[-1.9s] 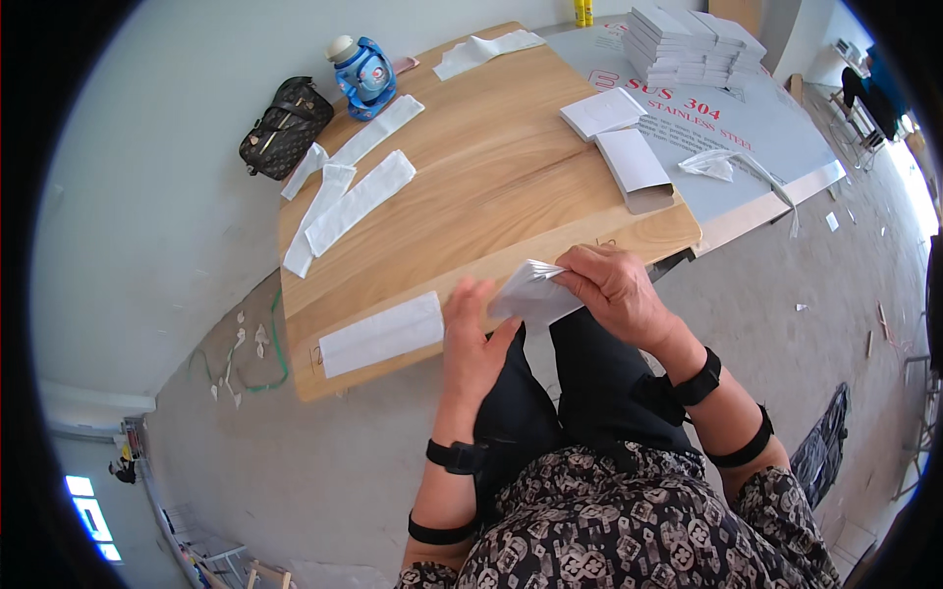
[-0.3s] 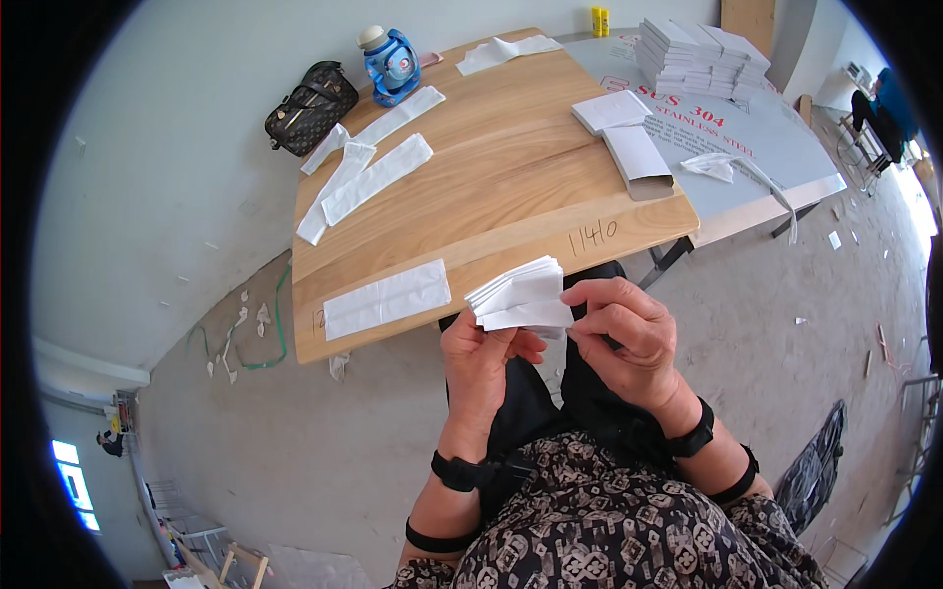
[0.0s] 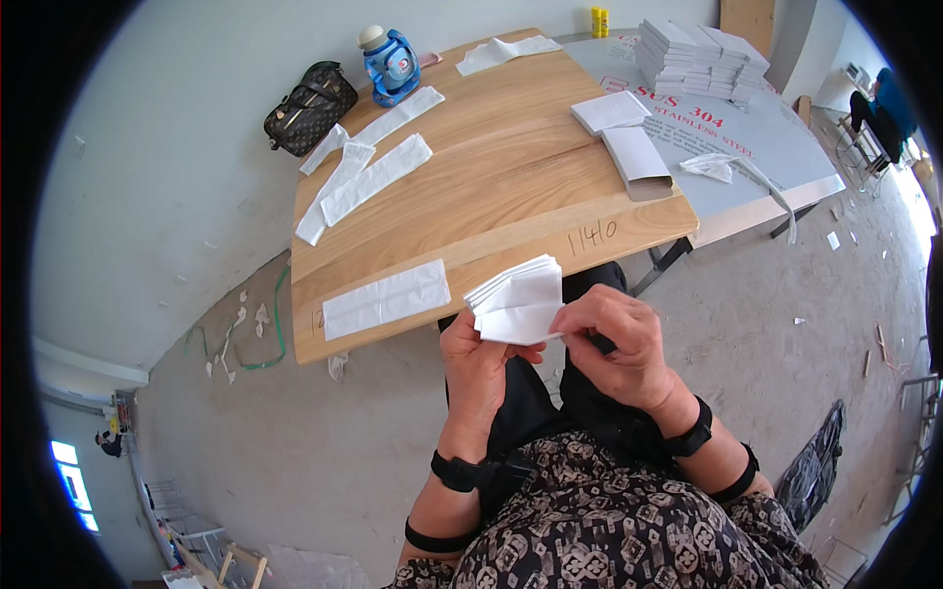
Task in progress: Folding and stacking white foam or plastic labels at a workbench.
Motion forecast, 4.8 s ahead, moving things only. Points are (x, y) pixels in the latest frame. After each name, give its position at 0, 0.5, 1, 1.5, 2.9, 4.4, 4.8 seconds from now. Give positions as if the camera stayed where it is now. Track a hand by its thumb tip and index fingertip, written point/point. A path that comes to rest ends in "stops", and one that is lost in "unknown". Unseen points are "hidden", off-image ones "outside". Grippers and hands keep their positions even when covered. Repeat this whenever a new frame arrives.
right hand: (573, 340)/(570, 327) (570, 296)/(572, 279) (544, 347)/(554, 332) (564, 297)/(575, 282) (566, 306)/(569, 294) (561, 331)/(562, 320) (567, 301)/(576, 285)

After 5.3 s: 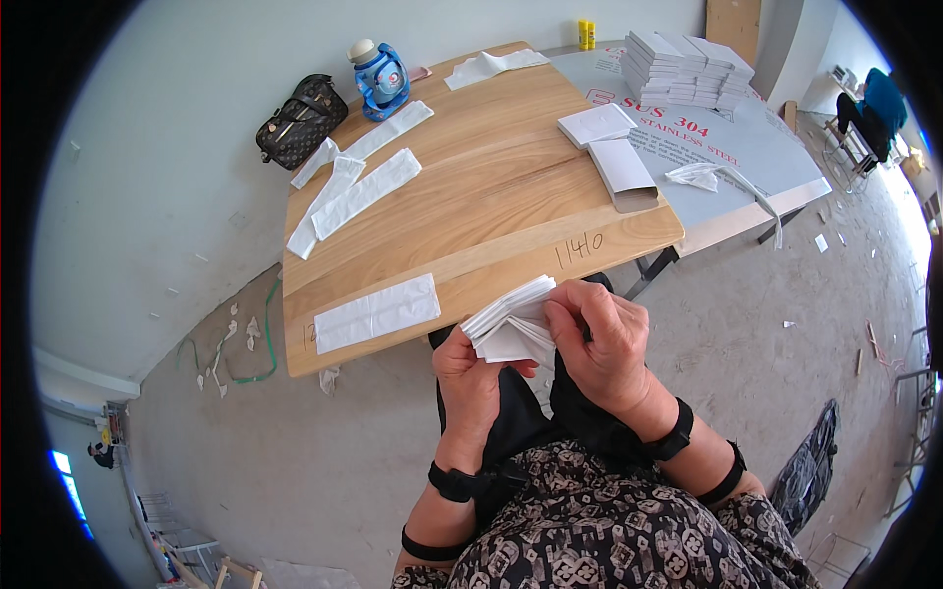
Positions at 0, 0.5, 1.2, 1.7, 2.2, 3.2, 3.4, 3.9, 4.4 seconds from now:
right hand: (554, 304)/(562, 298) (545, 342)/(550, 333) (550, 324)/(555, 315) (543, 332)/(553, 310) (549, 322)/(557, 310) (552, 315)/(562, 293) (552, 311)/(566, 292) (540, 350)/(548, 338) (538, 334)/(543, 296)

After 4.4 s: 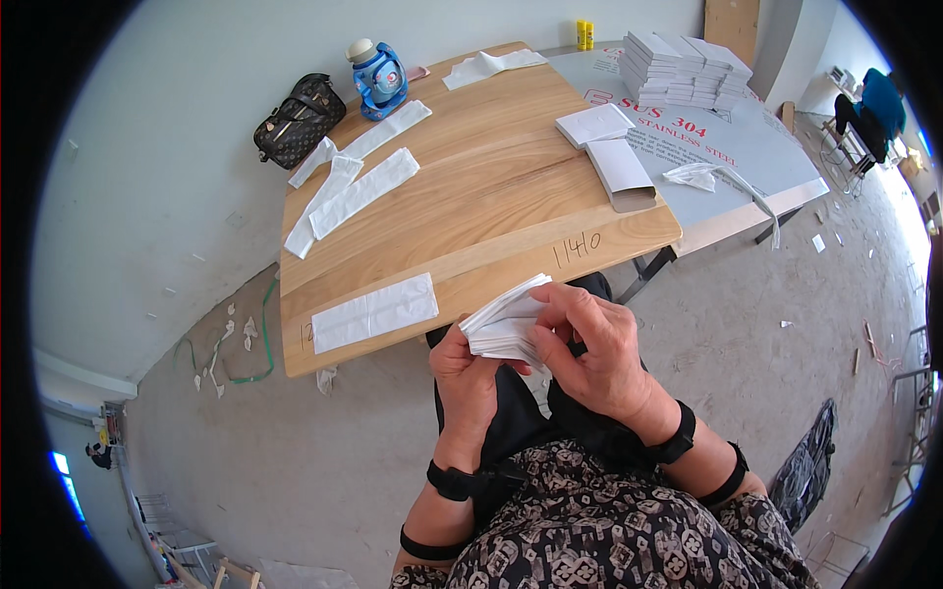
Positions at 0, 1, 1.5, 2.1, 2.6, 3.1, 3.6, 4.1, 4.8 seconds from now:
right hand: (537, 333)/(541, 294) (546, 321)/(554, 286) (552, 322)/(558, 309) (537, 331)/(544, 295) (547, 334)/(552, 318) (542, 333)/(542, 299) (546, 331)/(548, 315) (537, 340)/(537, 310) (554, 316)/(556, 297)

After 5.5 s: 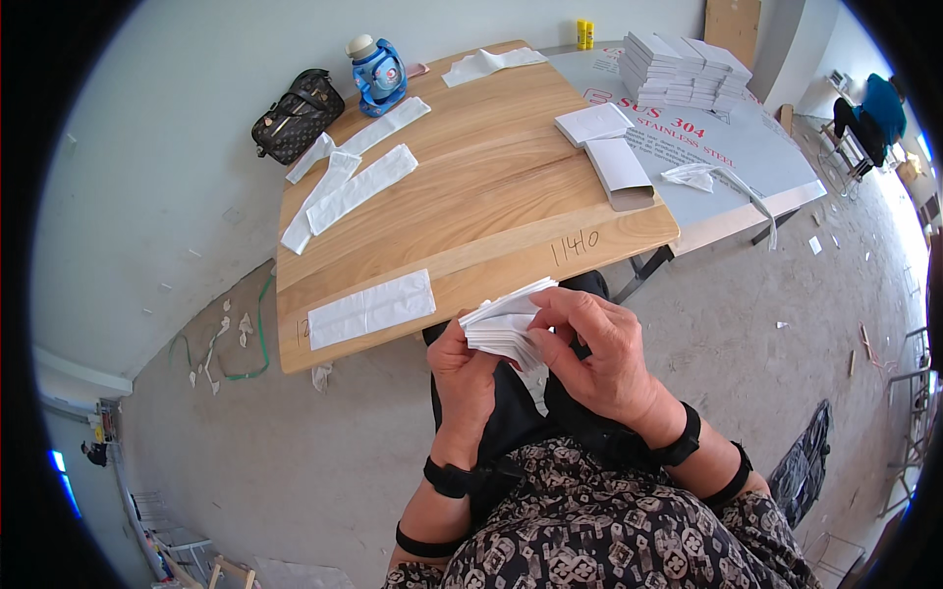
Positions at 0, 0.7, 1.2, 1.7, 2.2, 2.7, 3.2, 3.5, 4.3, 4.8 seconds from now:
stack of folded white plastic labels: (504, 322) (502, 322) (509, 328) (509, 325) (500, 321) (504, 328) (516, 329) (524, 321) (520, 284) (510, 265)
left hand: (497, 331)/(495, 307) (495, 330)/(496, 315) (502, 334)/(502, 315) (495, 333)/(501, 318) (487, 334)/(492, 313) (489, 331)/(493, 316) (500, 322)/(505, 319) (510, 320)/(512, 317) (478, 296)/(480, 282) (473, 272)/(473, 264)
right hand: (538, 341)/(539, 309) (547, 336)/(551, 334) (543, 330)/(546, 300) (554, 334)/(556, 323) (556, 353)/(552, 333) (551, 346)/(545, 337) (531, 360)/(544, 308) (532, 343)/(535, 290) (565, 295)/(561, 273) (561, 290)/(553, 263)

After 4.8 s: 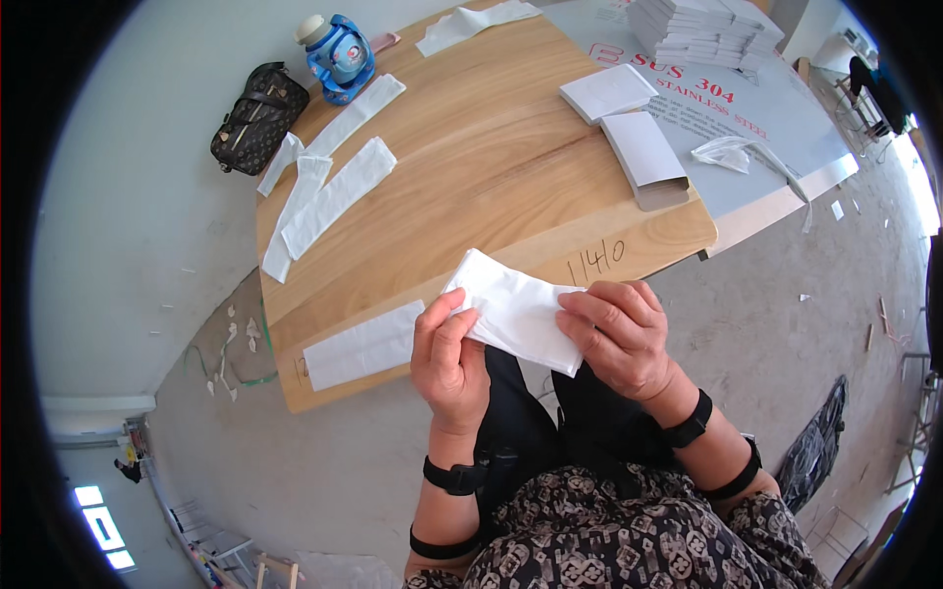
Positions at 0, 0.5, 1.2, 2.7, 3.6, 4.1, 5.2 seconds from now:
stack of folded white plastic labels: (517, 312) (521, 284) (523, 271) (521, 270) (528, 267) (532, 265) (537, 261)
left hand: (474, 318)/(472, 314) (477, 285)/(475, 268) (473, 291)/(462, 267) (489, 289)/(481, 288) (472, 291)/(464, 273) (490, 297)/(470, 279) (498, 300)/(481, 273)
right hand: (581, 340)/(571, 312) (556, 267)/(561, 276) (557, 257)/(564, 266) (558, 284)/(561, 270) (616, 234)/(616, 243) (646, 226)/(648, 231) (642, 212)/(638, 215)

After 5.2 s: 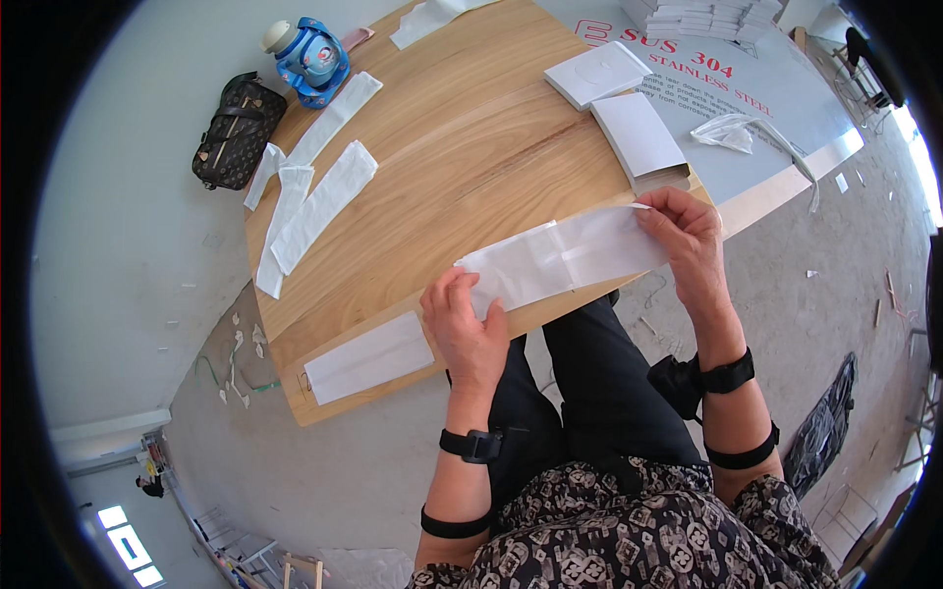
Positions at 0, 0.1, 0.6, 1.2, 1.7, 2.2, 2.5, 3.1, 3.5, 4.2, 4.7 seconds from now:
left hand: (493, 305)/(472, 279) (507, 308)/(489, 280) (452, 298)/(438, 282) (467, 294)/(456, 297) (466, 295)/(455, 296) (475, 301)/(461, 292) (505, 313)/(492, 291) (508, 323)/(489, 287) (463, 313)/(447, 296) (472, 307)/(457, 302) (478, 309)/(463, 302)
right hand: (640, 209)/(636, 211) (638, 208)/(632, 210) (638, 208)/(634, 213) (647, 206)/(644, 212) (644, 207)/(641, 212) (641, 206)/(636, 210) (634, 206)/(629, 208) (618, 201)/(613, 204) (650, 210)/(656, 200) (568, 264)/(579, 260) (571, 265)/(578, 262)

